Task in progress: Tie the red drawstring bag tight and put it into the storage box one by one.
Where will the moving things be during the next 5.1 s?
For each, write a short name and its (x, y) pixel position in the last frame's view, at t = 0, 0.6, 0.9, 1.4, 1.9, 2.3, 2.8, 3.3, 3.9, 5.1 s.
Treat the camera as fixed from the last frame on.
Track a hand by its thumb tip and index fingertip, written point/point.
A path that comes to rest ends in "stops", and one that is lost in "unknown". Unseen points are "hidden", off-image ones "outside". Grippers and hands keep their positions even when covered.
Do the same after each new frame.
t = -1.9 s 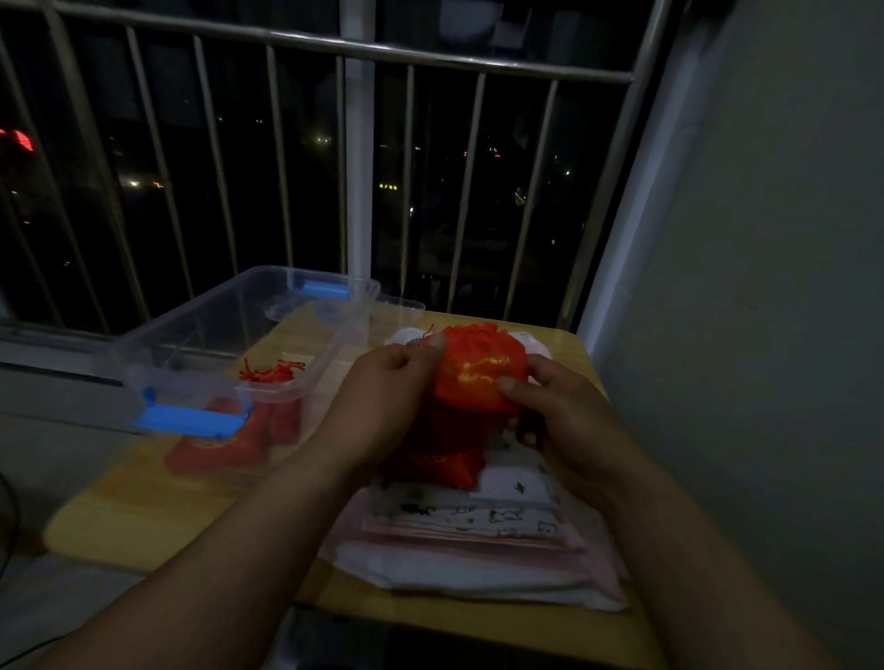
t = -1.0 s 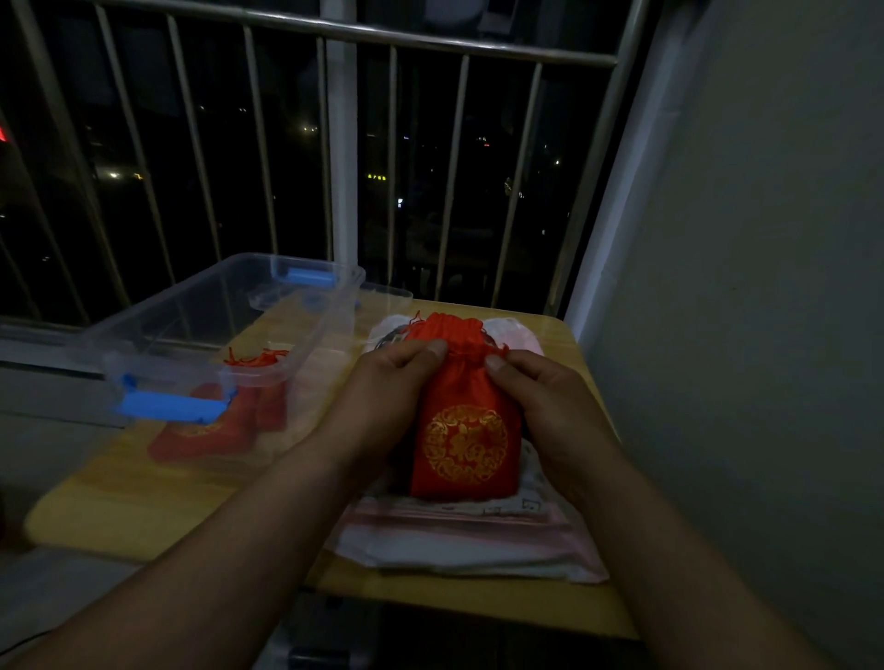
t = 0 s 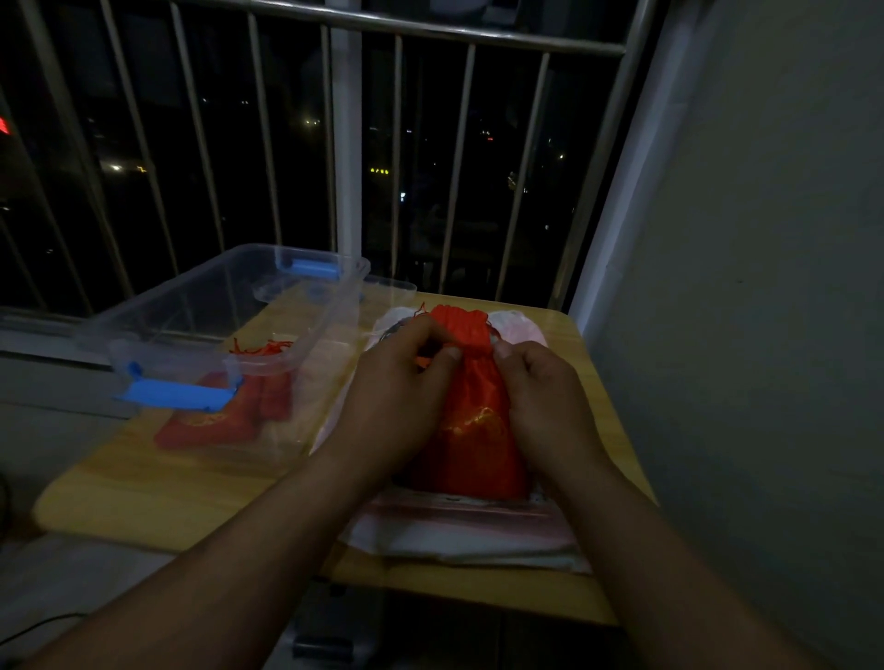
red drawstring bag with gold emblem: (470, 431) (473, 458) (446, 467) (476, 424) (480, 438) (493, 465) (488, 488) (477, 490) (507, 472) (438, 481)
left hand: (452, 346)/(458, 356) (421, 316)/(439, 355) (441, 321)/(455, 360) (403, 322)/(405, 342) (397, 318)/(402, 329) (481, 354)/(480, 364) (486, 357)/(491, 373) (463, 332)/(461, 357) (457, 323)/(481, 333) (462, 305)/(453, 333)
right hand: (502, 336)/(488, 376) (460, 355)/(447, 372) (446, 366)/(440, 374) (526, 336)/(500, 345) (545, 344)/(535, 363) (535, 321)/(504, 348) (509, 325)/(498, 354) (471, 386)/(466, 394) (494, 377)/(487, 378) (463, 383)/(463, 394)

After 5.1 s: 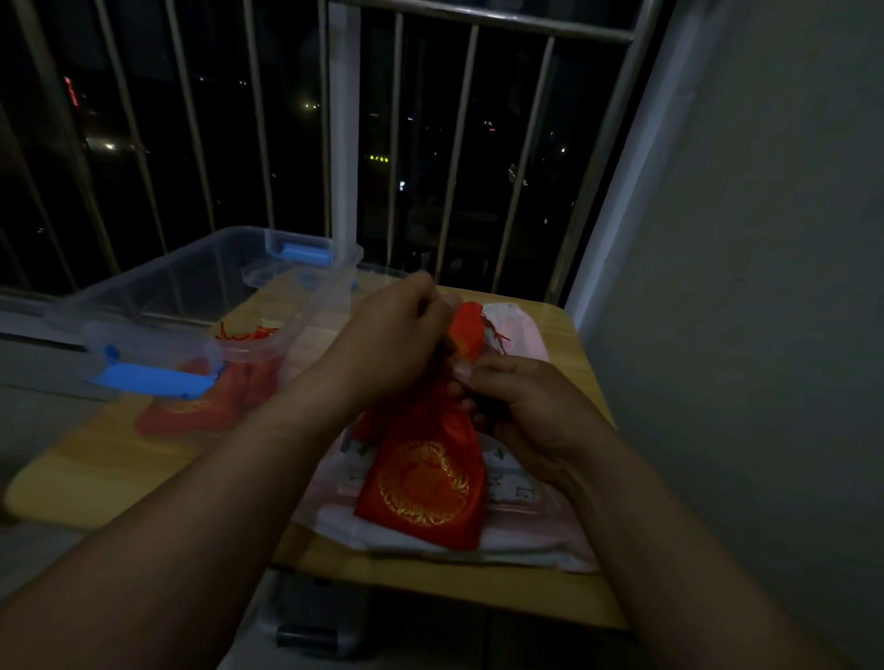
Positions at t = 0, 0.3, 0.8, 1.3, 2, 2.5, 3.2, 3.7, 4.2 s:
red drawstring bag with gold emblem: (425, 472) (435, 472) (458, 476) (442, 479) (466, 481) (460, 491) (459, 486) (468, 468) (505, 430)
left hand: (456, 292)/(446, 321) (462, 368)/(469, 371) (449, 362)/(434, 387) (458, 378)/(453, 389) (456, 384)/(449, 388) (454, 385)/(456, 388) (454, 387)/(444, 388) (453, 361)/(452, 372) (451, 346)/(447, 361)
right hand: (455, 373)/(454, 384) (469, 371)/(459, 378) (461, 369)/(460, 382) (468, 374)/(459, 378) (462, 368)/(456, 376) (456, 372)/(448, 377) (462, 365)/(457, 371) (476, 345)/(471, 351) (499, 324)/(493, 335)

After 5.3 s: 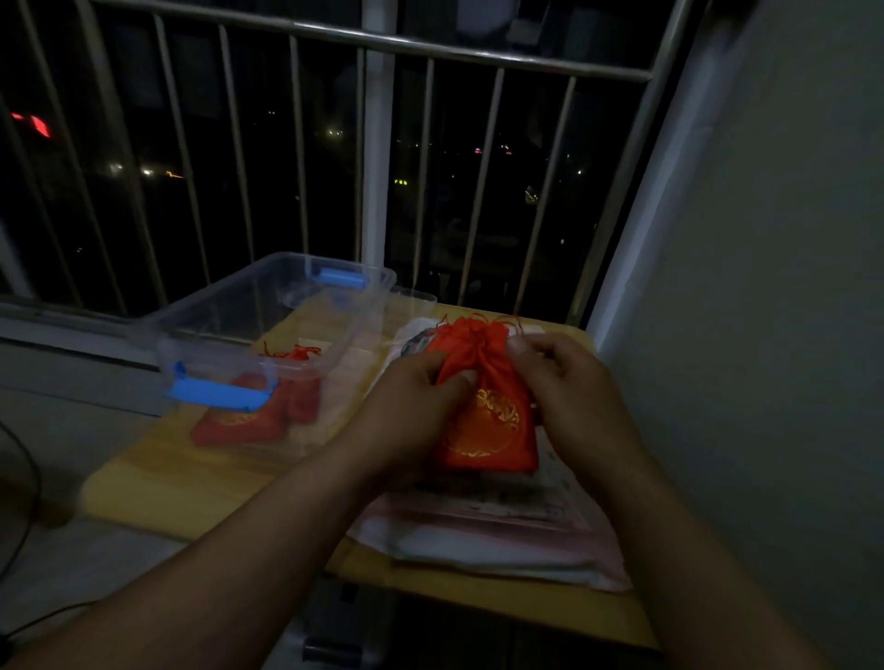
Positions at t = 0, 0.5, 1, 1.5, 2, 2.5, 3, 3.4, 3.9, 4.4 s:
red drawstring bag with gold emblem: (486, 407) (445, 284) (301, 346) stops
red drawstring bag with gold emblem: (469, 347) (469, 347) (469, 347) (469, 347) (470, 355) (499, 353) (499, 404) (487, 426) (487, 427) (492, 415)
left hand: (472, 370)/(488, 367) (401, 342)/(440, 357) (406, 344)/(422, 342) (430, 359)/(439, 343) (469, 385)/(468, 394) (451, 312)/(470, 343) (474, 365)/(468, 373) (475, 352)/(487, 356) (453, 336)/(482, 355) (411, 325)/(450, 328)
right hand: (514, 337)/(505, 341) (461, 282)/(449, 286) (421, 238)/(411, 275) (509, 357)/(497, 378) (486, 352)/(475, 356) (521, 352)/(505, 337) (519, 348)/(503, 341) (517, 349)/(492, 351) (556, 343)/(517, 349) (596, 337)/(547, 332)

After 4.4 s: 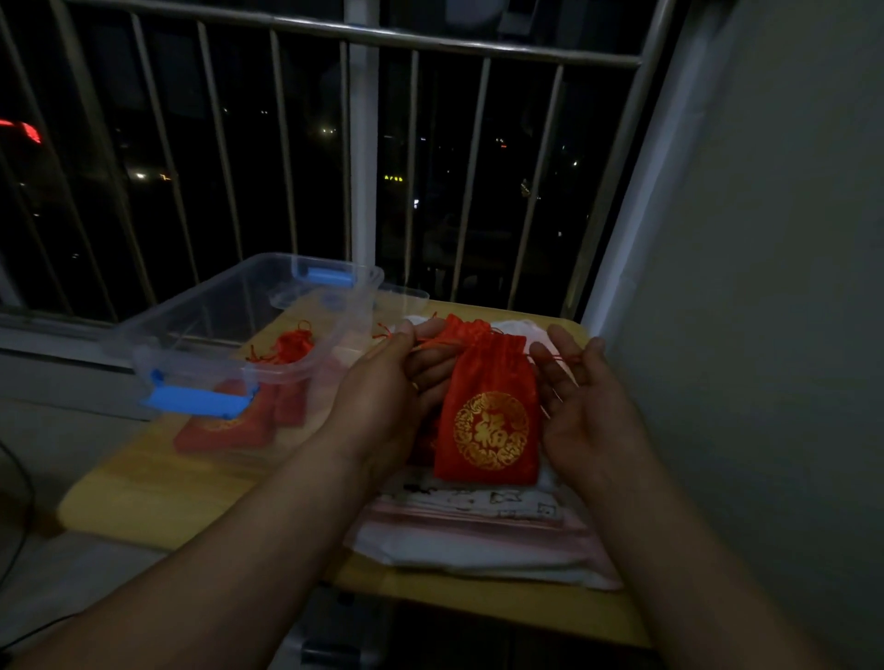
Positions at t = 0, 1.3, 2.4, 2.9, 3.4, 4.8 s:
red drawstring bag with gold emblem: (489, 417) (507, 492) (483, 498) (484, 494) (462, 468) (465, 498)
left hand: (404, 327)/(444, 329) (478, 333)/(494, 364) (483, 329)/(504, 342) (461, 312)/(484, 327) (442, 316)/(474, 328) (481, 374)/(472, 386)
right hand: (593, 335)/(543, 331) (497, 354)/(470, 386) (472, 400)/(462, 400) (464, 388)/(449, 384) (480, 375)/(462, 369) (479, 397)/(479, 402)

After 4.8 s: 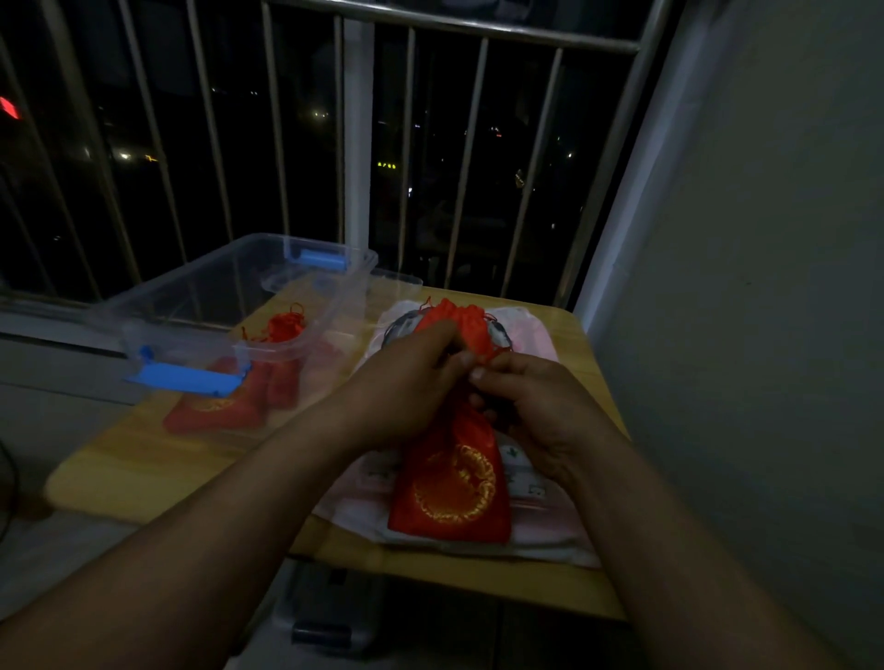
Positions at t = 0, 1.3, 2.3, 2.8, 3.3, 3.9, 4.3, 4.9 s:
red drawstring bag with gold emblem: (453, 477) (454, 481) (471, 477) (486, 479) (490, 436) (485, 435) (477, 403) (331, 228)
left hand: (471, 353)/(462, 366) (471, 384)/(471, 384) (473, 364)/(482, 377) (472, 371)/(464, 380) (455, 339)/(455, 363) (487, 370)/(478, 389) (448, 326)/(450, 361) (404, 323)/(420, 318)
right hand: (469, 376)/(469, 381) (485, 377)/(476, 378) (474, 357)/(462, 353) (482, 357)/(471, 359) (503, 344)/(486, 346) (516, 327)/(499, 339) (495, 352)/(483, 365) (337, 197)/(331, 193)

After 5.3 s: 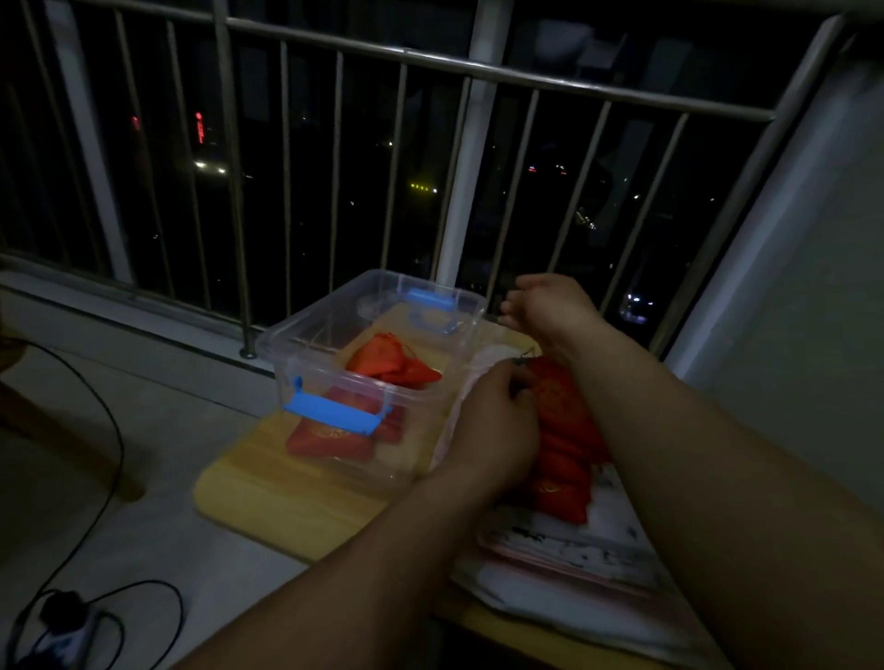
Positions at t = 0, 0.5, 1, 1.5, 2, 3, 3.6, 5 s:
red drawstring bag with gold emblem: (564, 403) (564, 403) (593, 399) (616, 441) (613, 505) (630, 482) (623, 520) (604, 591)
left hand: (523, 388)/(542, 380) (545, 403)/(543, 385) (563, 419)/(586, 401) (595, 402)/(593, 413) (609, 406)/(626, 427) (538, 372)/(568, 379) (524, 371)/(542, 402) (616, 406)/(624, 443)
right hand: (516, 309)/(511, 288) (613, 414)/(607, 421) (593, 403)/(588, 399) (644, 441)/(620, 427) (640, 443)/(617, 433) (729, 423)/(699, 420) (717, 443)/(741, 466) (601, 472)/(587, 467)

